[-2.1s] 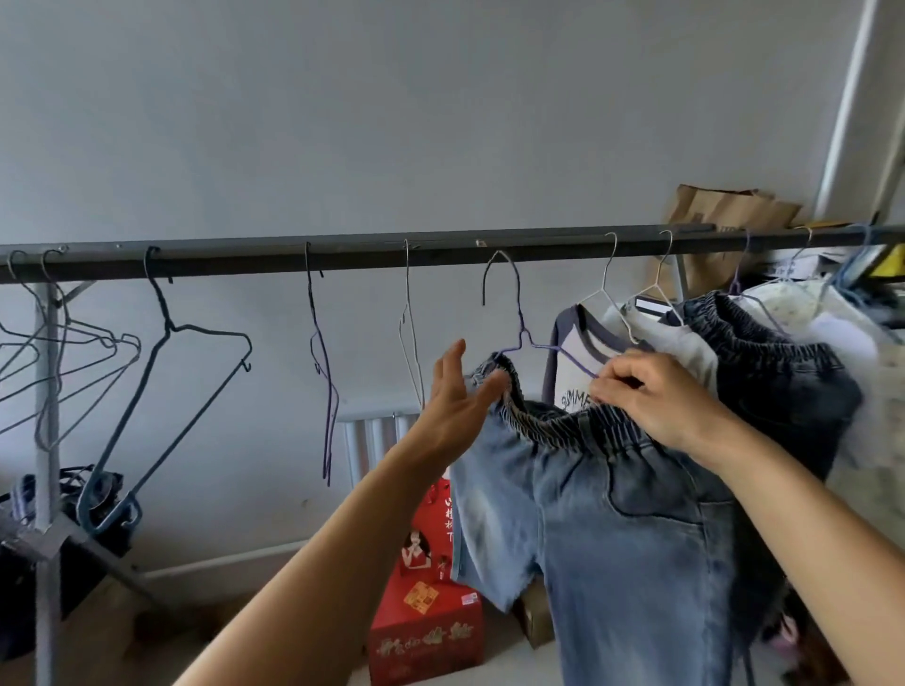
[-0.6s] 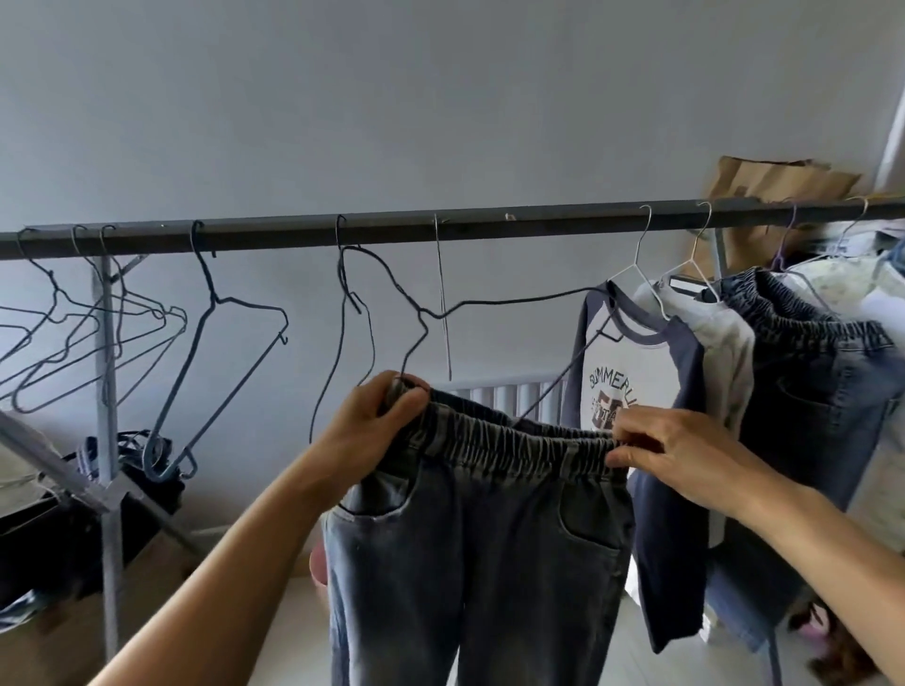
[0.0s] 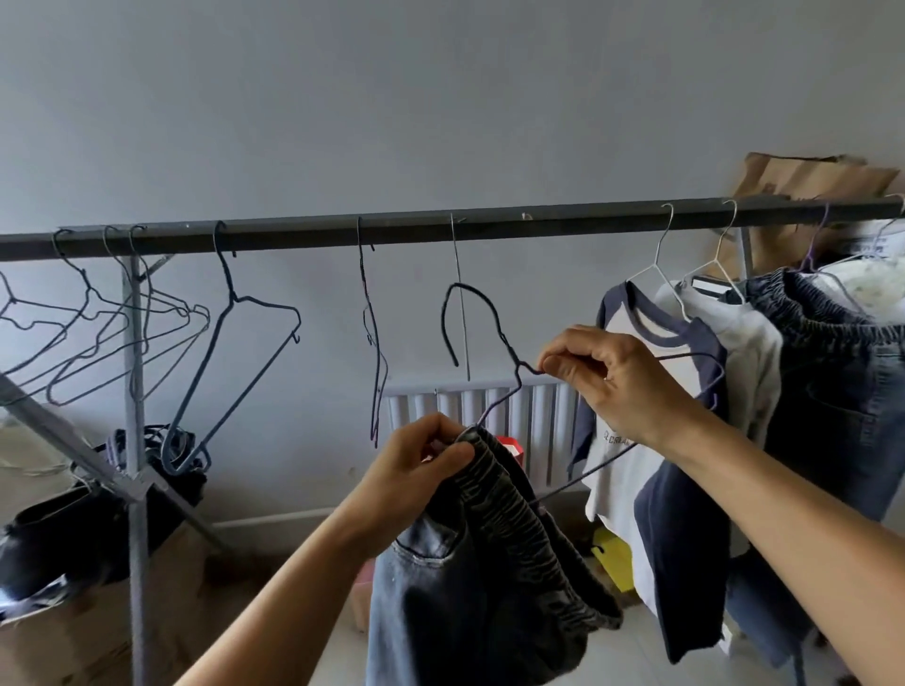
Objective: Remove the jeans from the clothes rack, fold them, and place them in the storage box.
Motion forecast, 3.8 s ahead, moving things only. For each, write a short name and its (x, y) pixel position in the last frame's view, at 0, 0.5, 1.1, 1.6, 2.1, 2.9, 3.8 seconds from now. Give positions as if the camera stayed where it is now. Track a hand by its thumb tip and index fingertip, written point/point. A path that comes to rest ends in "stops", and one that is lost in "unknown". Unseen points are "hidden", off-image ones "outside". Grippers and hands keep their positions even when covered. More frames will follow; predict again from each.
blue jeans with cartoon patches: (474, 573) (474, 534) (437, 500) (390, 547) (300, 579) (215, 648) (126, 671)
purple wire hanger: (566, 410) (662, 322) (534, 320) (499, 333) stops
left hand: (470, 446)/(470, 453) (424, 428)/(426, 436) (414, 396)/(413, 407) (390, 420)/(378, 424) (279, 406)/(280, 411) (103, 483)/(89, 506) (86, 477)/(79, 442)
right hand: (543, 362)/(534, 370) (665, 251)/(672, 267) (536, 275)/(539, 278) (505, 362)/(509, 335) (364, 576)/(381, 549) (304, 457)/(322, 467) (186, 460)/(207, 418)

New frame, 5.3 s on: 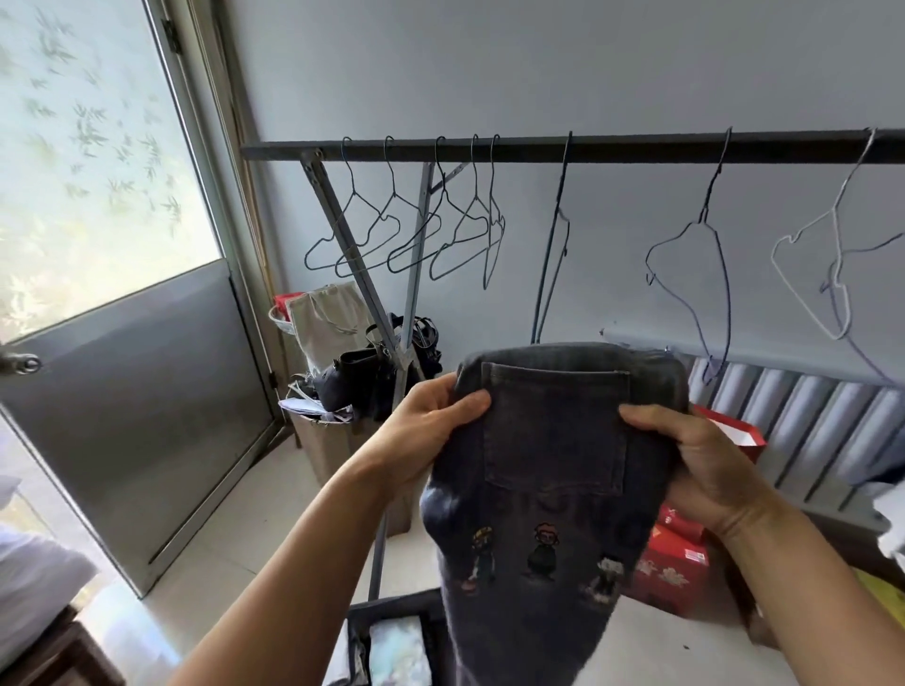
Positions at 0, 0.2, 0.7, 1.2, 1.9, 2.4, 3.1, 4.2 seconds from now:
blue jeans with cartoon patches: (544, 502) (539, 491) (530, 491) (503, 514) (496, 529) (499, 500) (461, 542) (447, 504)
left hand: (489, 398)/(501, 389) (477, 445)/(484, 433) (441, 417)/(463, 416) (452, 431)/(445, 398) (448, 455)/(421, 367) (425, 423)/(427, 394) (452, 410)/(443, 414) (352, 479)/(407, 485)
right hand: (614, 414)/(586, 391) (635, 381)/(600, 369) (678, 348)/(616, 350) (559, 470)/(542, 447) (563, 454)/(612, 353) (561, 430)/(554, 389) (554, 418)/(564, 384) (487, 380)/(463, 402)

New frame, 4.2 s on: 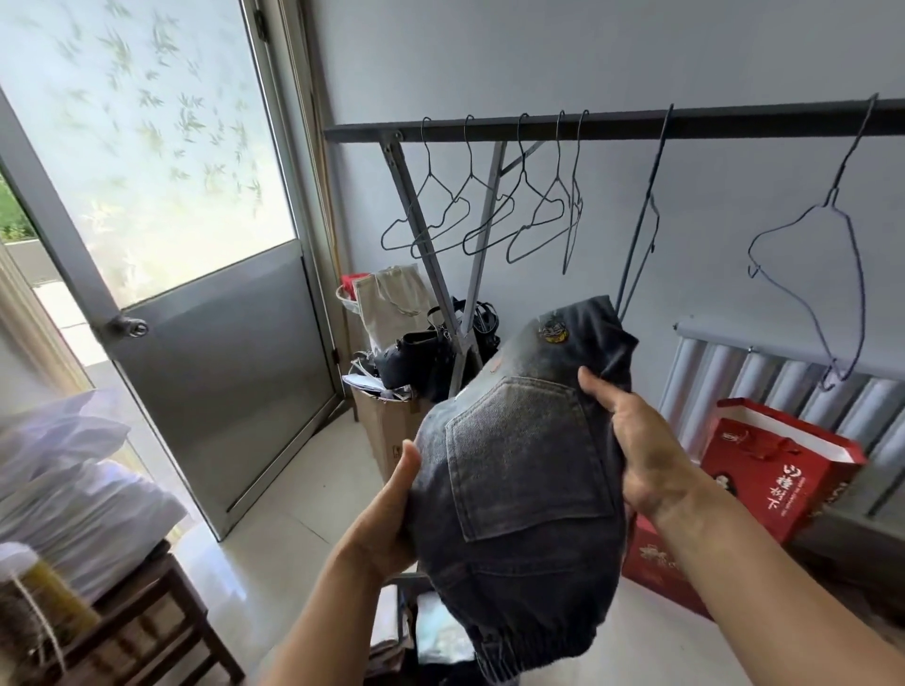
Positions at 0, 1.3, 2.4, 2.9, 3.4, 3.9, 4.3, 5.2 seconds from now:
blue jeans with cartoon patches: (523, 488) (499, 457) (427, 415) (395, 440) (384, 465) (384, 411) (393, 456) (452, 613)
left hand: (434, 454)/(479, 466) (454, 430)/(403, 343) (433, 395)/(434, 413) (368, 401)/(394, 408) (313, 403)/(346, 412) (350, 345)/(350, 368) (341, 390)/(348, 420) (417, 617)/(420, 593)
right hand: (569, 368)/(543, 388) (543, 415)/(584, 354) (433, 421)/(428, 393) (368, 431)/(394, 380) (398, 369)/(407, 390) (397, 366)/(395, 378) (388, 420)/(396, 426) (459, 595)/(459, 597)

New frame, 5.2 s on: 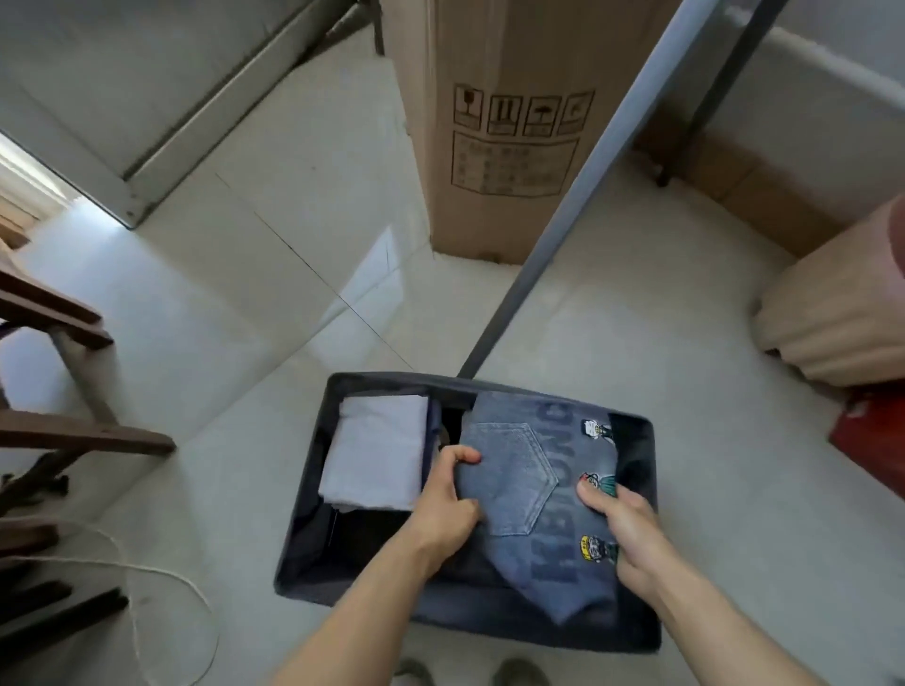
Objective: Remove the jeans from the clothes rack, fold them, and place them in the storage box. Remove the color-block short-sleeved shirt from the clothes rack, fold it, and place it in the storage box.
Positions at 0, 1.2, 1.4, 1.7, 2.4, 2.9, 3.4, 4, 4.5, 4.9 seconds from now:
blue jeans with cartoon patches: (540, 495) (519, 478) (519, 478) (519, 478) hidden hidden hidden hidden hidden hidden
left hand: (468, 514)/(482, 466) (551, 504)/(540, 479) (586, 523)/(578, 491) unknown
right hand: (572, 486)/(566, 483) (588, 495)/(584, 501) (673, 516)/(668, 527) unknown

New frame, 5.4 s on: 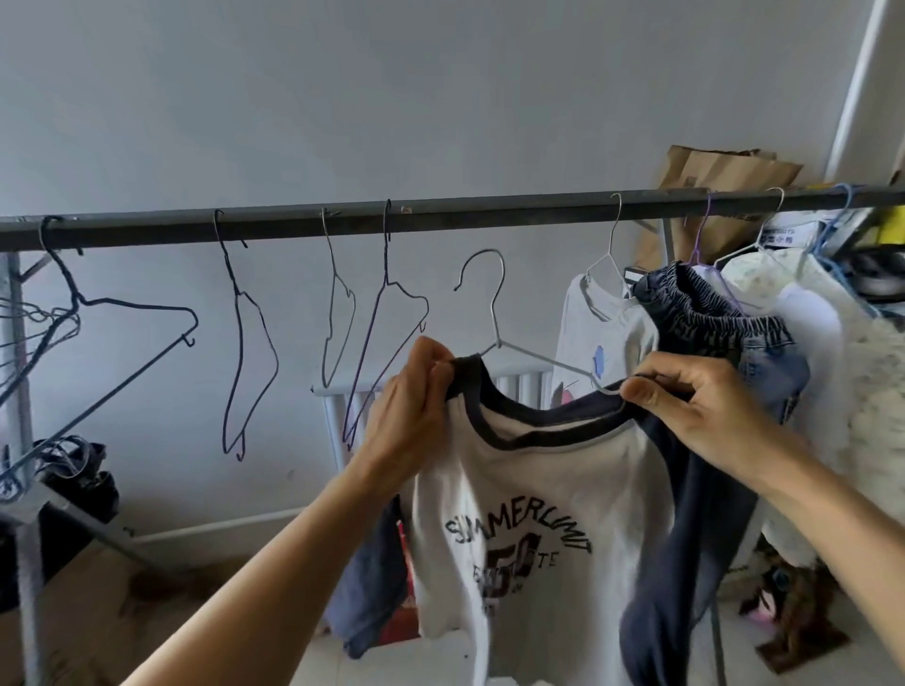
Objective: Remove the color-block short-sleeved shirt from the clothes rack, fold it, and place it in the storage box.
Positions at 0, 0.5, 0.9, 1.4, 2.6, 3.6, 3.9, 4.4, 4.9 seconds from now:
navy and white color-block shirt: (544, 530) (487, 550) (421, 557) (416, 540) (303, 614) (118, 682) (131, 667) (140, 643) (150, 651)
white wire hanger: (516, 365) (486, 388) (496, 407) (533, 275) (456, 309) (456, 309) (456, 309) (456, 309) hidden
left hand: (443, 363)/(449, 375) (397, 376)/(407, 390) (406, 396)/(413, 413) (402, 390)/(409, 403) (212, 477)/(216, 476) outside outside outside outside
right hand: (623, 373)/(625, 403) (655, 351)/(606, 391) (597, 376)/(591, 390) (617, 262)/(609, 282) (240, 466)/(235, 489) (162, 544)/(147, 556) (40, 509)/(88, 538) (57, 467)/(66, 476) (94, 460)/(106, 482)

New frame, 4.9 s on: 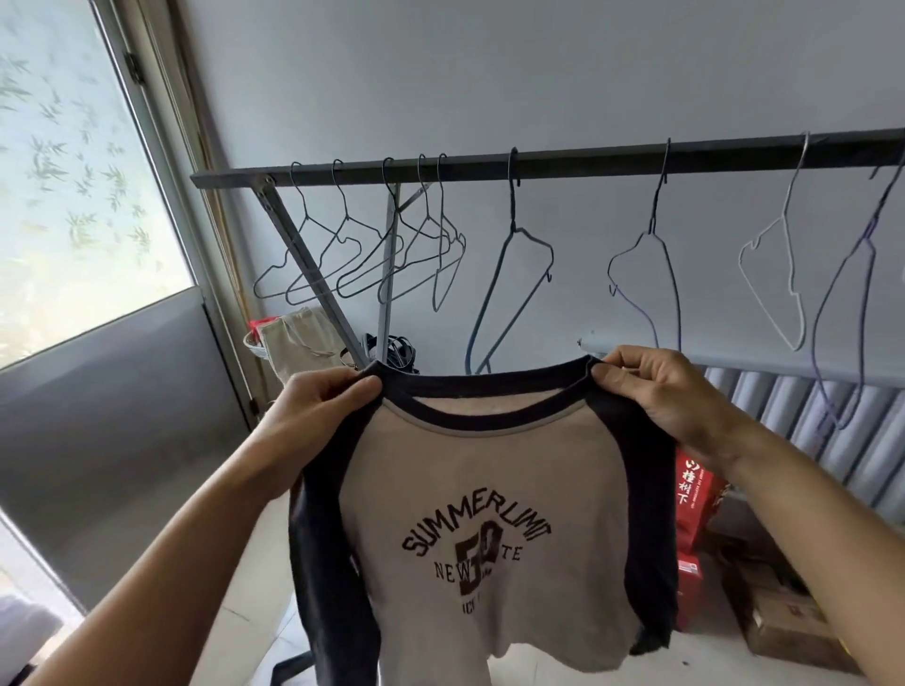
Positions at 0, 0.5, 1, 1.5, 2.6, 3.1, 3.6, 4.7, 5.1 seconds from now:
navy and white color-block shirt: (481, 523) (504, 538) (512, 575) (511, 579) (443, 534) (434, 507) (437, 490) (412, 490) (440, 471)
left hand: (383, 377)/(389, 400) (474, 392)/(475, 409) (485, 393)/(510, 427) (475, 425)/(479, 410) (473, 333)/(441, 355) (477, 306)/(445, 323) (454, 285)/(417, 295) (465, 260)/(425, 278) (448, 304)/(426, 309)
right hand: (589, 369)/(590, 390) (518, 390)/(524, 412) (507, 388)/(506, 412) (490, 419)/(483, 429) (485, 487)/(485, 449) (484, 494)/(488, 487) (524, 460)/(519, 488) (481, 424)/(463, 424) (521, 367)/(524, 402)

